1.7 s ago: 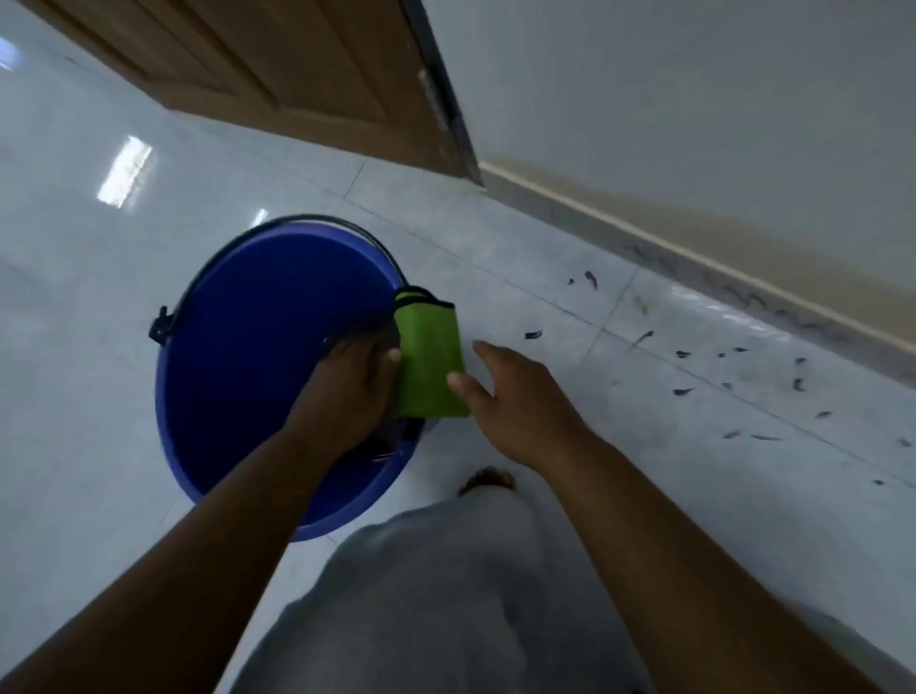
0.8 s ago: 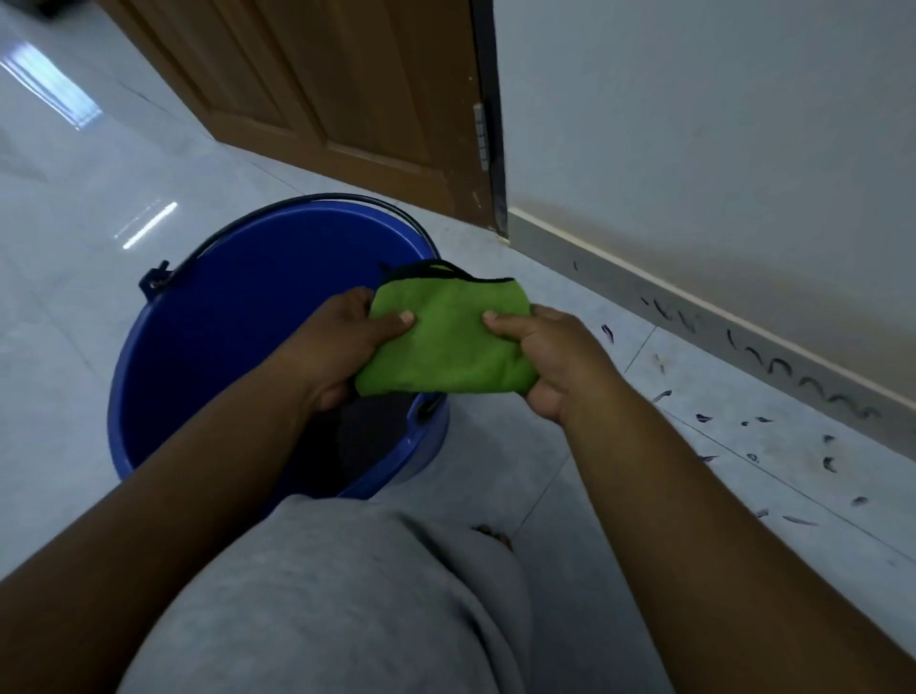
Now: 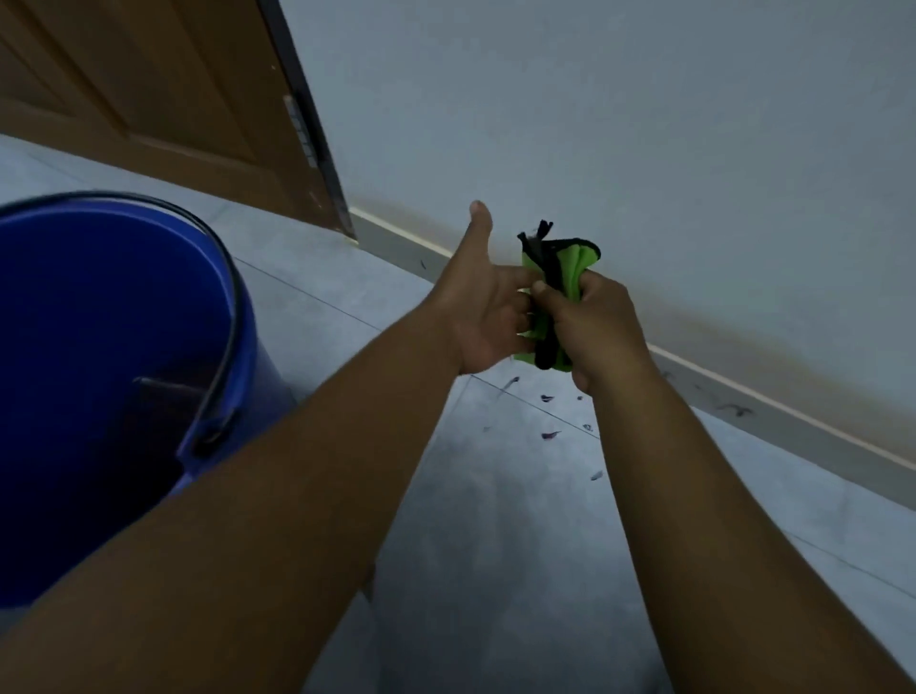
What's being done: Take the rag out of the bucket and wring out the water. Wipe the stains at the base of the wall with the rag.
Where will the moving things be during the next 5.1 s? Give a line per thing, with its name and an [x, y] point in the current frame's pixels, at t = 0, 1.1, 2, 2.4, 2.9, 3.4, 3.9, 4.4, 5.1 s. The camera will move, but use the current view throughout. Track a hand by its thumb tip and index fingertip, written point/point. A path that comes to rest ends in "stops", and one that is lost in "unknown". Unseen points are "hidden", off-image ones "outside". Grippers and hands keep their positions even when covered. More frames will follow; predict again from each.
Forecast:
green rag with black trim: [555, 293] [462, 279] [508, 307] [487, 291] [686, 384] [582, 336] [656, 373] [829, 449] [867, 471]
left hand: [485, 207]/[577, 287] [449, 441]/[414, 417] [449, 445]/[411, 417] [463, 446]/[427, 418] [463, 445]/[426, 416] [493, 464]/[454, 432] [551, 488]/[514, 453] stops
right hand: [532, 284]/[533, 291] [466, 300]/[470, 290] [519, 329]/[501, 307] [486, 317]/[465, 292] [710, 405]/[676, 381] [593, 360]/[568, 334] [666, 398]/[635, 369] [857, 478]/[810, 452] [883, 496]/[838, 461]

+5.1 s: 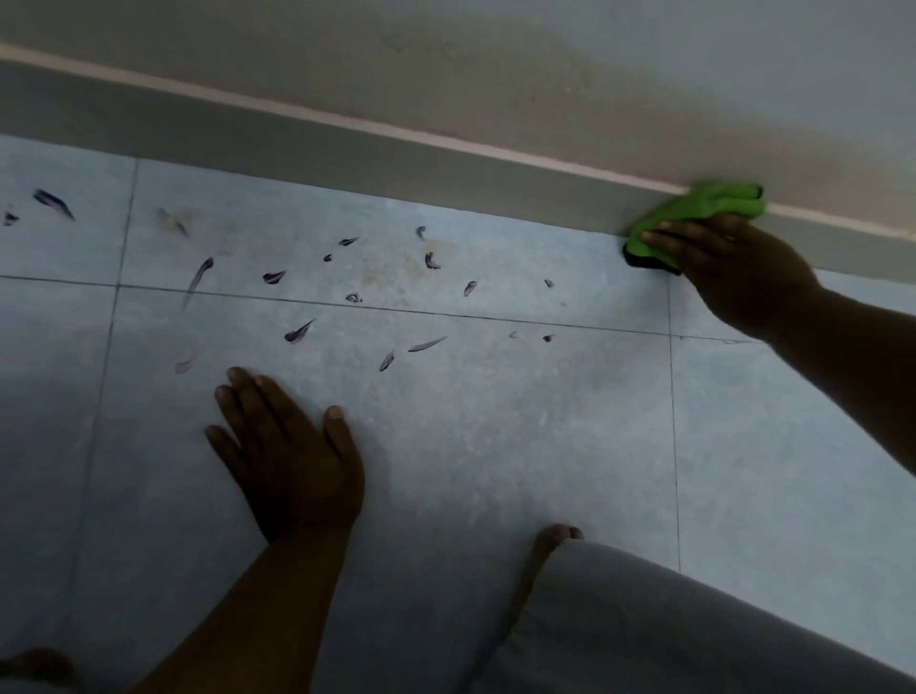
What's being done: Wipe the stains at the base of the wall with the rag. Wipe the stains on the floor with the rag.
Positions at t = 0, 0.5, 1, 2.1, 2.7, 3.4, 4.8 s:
green rag with black trim: [687, 225] [608, 211] [607, 205] [204, 119] outside outside outside
left hand: [324, 410]/[248, 381] [324, 411]/[248, 382] [324, 411]/[249, 383] [108, 405]/[19, 382] [105, 406]/[11, 385] outside outside
right hand: [704, 250]/[657, 225] [631, 244]/[582, 221] [631, 234]/[587, 221] [233, 168]/[185, 135] [22, 147]/outside outside outside

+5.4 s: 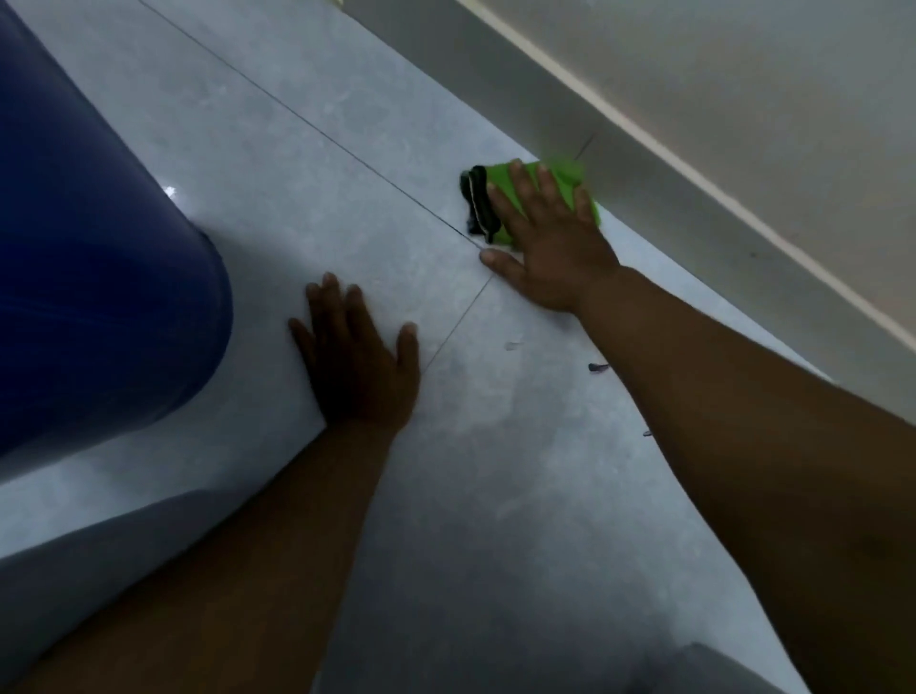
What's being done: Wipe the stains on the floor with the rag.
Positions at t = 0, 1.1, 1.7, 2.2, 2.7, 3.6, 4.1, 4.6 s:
green rag with black trim: [527, 202] [571, 244] [578, 245] [590, 272] [611, 324] [641, 334] [647, 348] [674, 362]
left hand: [403, 325]/[347, 287] [420, 333]/[367, 291] [439, 346]/[401, 295] [438, 345]/[400, 296] [443, 346]/[401, 298] [475, 349]/[432, 303] stops
right hand: [482, 249]/[494, 183] [531, 305]/[535, 236] [509, 276]/[539, 219] [552, 317]/[558, 253] [546, 348]/[583, 295] [592, 362]/[614, 307] [593, 371]/[619, 320] [616, 387]/[641, 337]

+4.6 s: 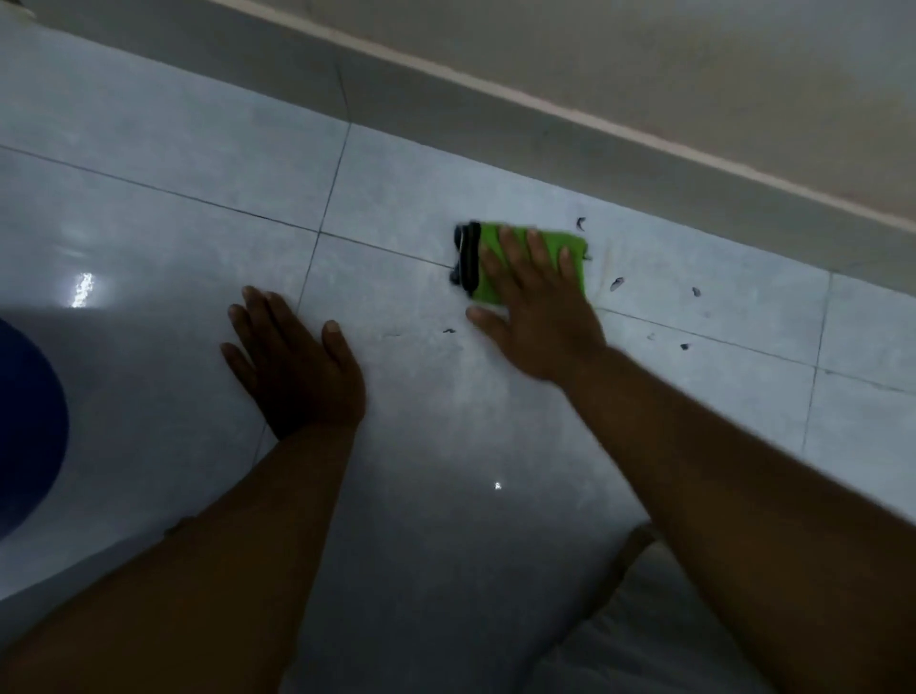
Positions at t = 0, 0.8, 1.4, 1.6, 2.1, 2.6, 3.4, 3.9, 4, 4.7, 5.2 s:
green rag with black trim: [521, 265] [581, 282] [619, 289] [643, 249] [678, 252] [717, 277] [654, 314] [610, 332] [601, 309] [524, 339] [474, 330]
left hand: [325, 326]/[263, 297] [345, 336]/[279, 310] [380, 353]/[307, 324] [379, 353]/[307, 325] [380, 353]/[308, 325] [378, 351]/[306, 325] [377, 352]/[306, 324] [376, 352]/[306, 326] [377, 352]/[306, 324] [331, 346]/[277, 310] [324, 346]/[280, 311]
right hand: [472, 310]/[488, 252] [525, 316]/[556, 261] [559, 324]/[591, 271] [588, 281]/[618, 228] [629, 281]/[658, 233] [657, 298]/[696, 261] [603, 327]/[637, 287] [569, 359]/[591, 310] [550, 329]/[575, 285] [502, 377]/[487, 334] [467, 364]/[440, 331]

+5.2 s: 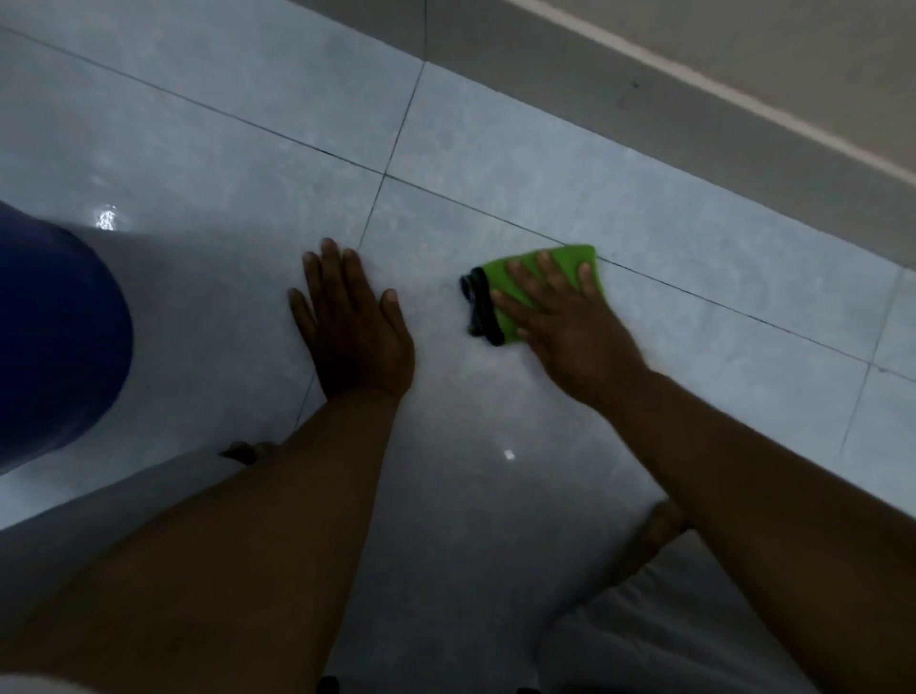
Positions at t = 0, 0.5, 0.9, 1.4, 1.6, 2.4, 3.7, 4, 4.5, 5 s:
green rag with black trim: [532, 292] [502, 301] [467, 287] [624, 332] [580, 309] [643, 326] [620, 337] [621, 338] [625, 339] [628, 337]
right hand: [522, 326]/[496, 290] [497, 336]/[463, 312] [436, 319]/[420, 282] [617, 375]/[589, 352] [568, 347]/[536, 303] [607, 346]/[638, 313] [579, 344]/[575, 294] [575, 345]/[577, 294] [582, 334]/[596, 281] [602, 308]/[643, 269]

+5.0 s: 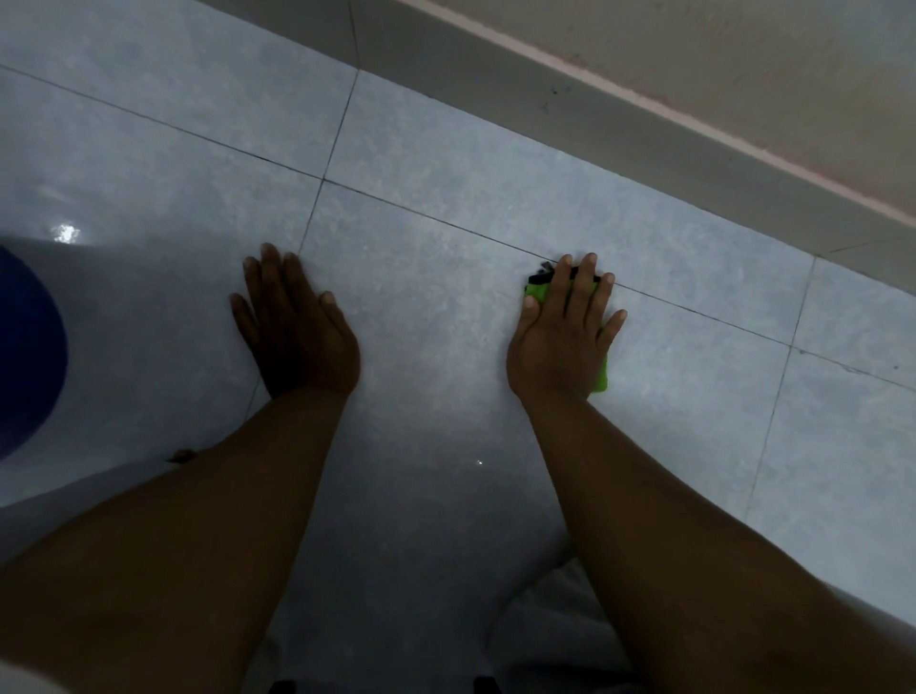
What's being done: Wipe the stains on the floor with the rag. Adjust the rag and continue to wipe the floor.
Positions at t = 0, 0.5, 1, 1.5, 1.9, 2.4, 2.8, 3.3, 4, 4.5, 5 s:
green rag with black trim: [565, 329] [567, 329] [562, 322] [569, 327] [562, 341] [561, 335] [560, 334] [556, 330] [526, 454] [559, 368] [505, 332]
left hand: [320, 298]/[283, 258] [321, 298]/[284, 259] [323, 299]/[284, 258] [344, 305]/[302, 270] [384, 286]/[363, 251] [397, 322]/[370, 278] [394, 325]/[369, 277] [399, 328]/[370, 280] [401, 322]/[369, 277] [456, 325]/[435, 276] [483, 370]/[466, 280]
right hand: [539, 302]/[576, 264] [535, 302]/[581, 264] [536, 349]/[554, 323] [575, 331]/[579, 318] [566, 340]/[574, 347] [553, 338]/[588, 295] [578, 387]/[562, 301] [538, 377]/[533, 313] [516, 448]/[504, 431] [539, 384]/[532, 344] [475, 390]/[518, 289]

